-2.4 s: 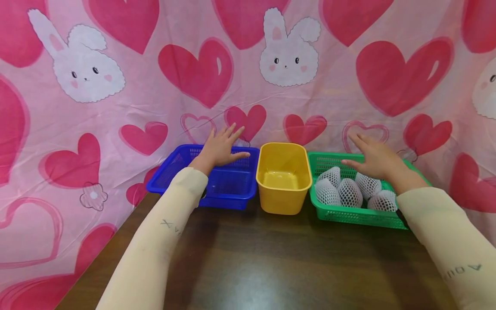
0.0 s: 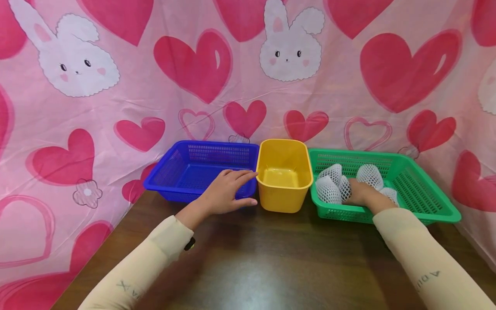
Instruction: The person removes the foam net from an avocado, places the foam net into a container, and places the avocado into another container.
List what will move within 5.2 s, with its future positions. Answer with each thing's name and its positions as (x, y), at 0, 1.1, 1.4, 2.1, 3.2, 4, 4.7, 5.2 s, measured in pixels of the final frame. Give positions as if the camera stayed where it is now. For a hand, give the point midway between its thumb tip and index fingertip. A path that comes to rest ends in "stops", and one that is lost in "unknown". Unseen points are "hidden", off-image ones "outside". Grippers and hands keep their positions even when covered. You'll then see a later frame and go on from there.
dark green avocado: (344, 189) (358, 181) (360, 174) (333, 190) (305, 231) (299, 241) stops
white foam net: (344, 188) (357, 181) (359, 175) (331, 190) (303, 230) (297, 241) stops
left hand: (257, 189) (273, 207) (278, 207) (282, 202) (278, 208) (266, 215) (264, 219) (264, 222)
right hand: (349, 193) (358, 175) (360, 170) (332, 192) (303, 235) (297, 245) (299, 243) (304, 240)

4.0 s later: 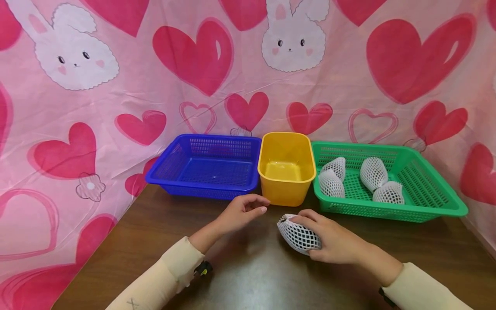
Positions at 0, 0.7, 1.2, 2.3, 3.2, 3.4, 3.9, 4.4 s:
left hand: (268, 208) (266, 212) (266, 216) (279, 221) (288, 235) (286, 236) stops
right hand: (299, 238) (301, 237) (307, 234) (317, 238) stops

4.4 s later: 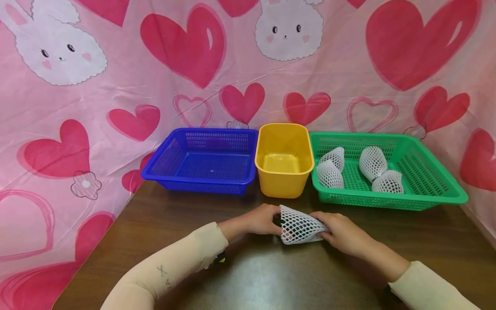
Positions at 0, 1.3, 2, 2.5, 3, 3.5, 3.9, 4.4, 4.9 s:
dark green avocado: (294, 225) (287, 224) (284, 223) (279, 222) (272, 218) stops
white foam net: (301, 226) (296, 226) (298, 226) (301, 226) (311, 220) (319, 206) (320, 180) (309, 149) (295, 138)
left hand: (283, 230) (282, 227) (281, 226) (278, 224) (271, 219) stops
right hand: (315, 227) (302, 229) (305, 229) (308, 228) (318, 222) (328, 211) (330, 187) (316, 151) (303, 140)

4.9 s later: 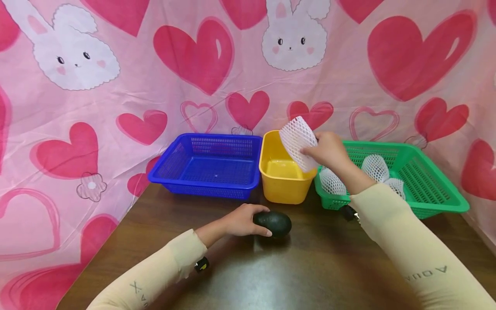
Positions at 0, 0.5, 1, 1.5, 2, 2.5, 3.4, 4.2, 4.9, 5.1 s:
dark green avocado: (273, 224) (274, 224) (273, 226) (272, 226) (271, 225) (268, 222) (245, 203) (225, 175) (228, 165) (230, 166)
white foam net: (299, 144) (288, 151) (283, 159) (280, 166) (280, 171) (283, 174) stops
left hand: (271, 224) (273, 226) (272, 227) (271, 227) (270, 226) (267, 223) (243, 204) (223, 176) (227, 166) (228, 169)
right hand: (306, 146) (298, 156) (294, 169) (293, 174) (288, 174) (291, 166) (265, 171) (249, 196) (249, 190) (249, 189)

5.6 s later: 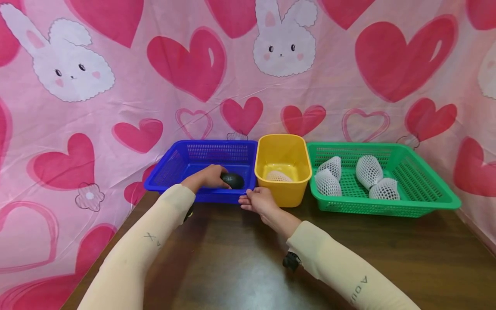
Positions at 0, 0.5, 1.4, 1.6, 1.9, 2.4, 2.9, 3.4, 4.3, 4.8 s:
left hand: (229, 184) (230, 184) (228, 187) (228, 186) (226, 185) (226, 183) (230, 175) (234, 179) (246, 185) (268, 188)
right hand: (245, 193) (246, 193) (246, 194) (245, 194) (245, 193) (245, 193) (245, 193) (247, 194) (280, 192) (314, 176)

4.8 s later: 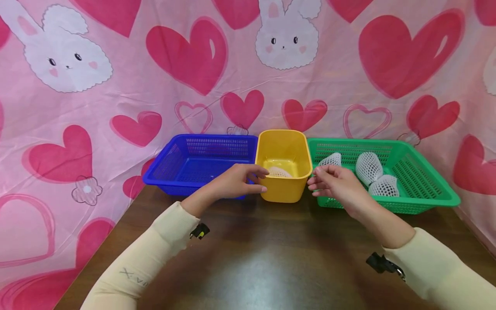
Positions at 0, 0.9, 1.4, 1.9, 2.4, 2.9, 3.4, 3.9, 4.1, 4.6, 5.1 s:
avocado in white foam net: (328, 180) (328, 180) (328, 180) (328, 180) (327, 179) (325, 179) (325, 178) (326, 177) (331, 176) (342, 169) (346, 163)
left hand: (268, 184) (315, 203) (318, 197) (319, 195) (320, 195) (320, 195) (320, 196) (320, 195) (320, 195) (319, 195) (315, 196)
right hand: (315, 172) (342, 157) (342, 156) (337, 166) (331, 176) (330, 180) (329, 182) (330, 179) (332, 178) (341, 169) (344, 160)

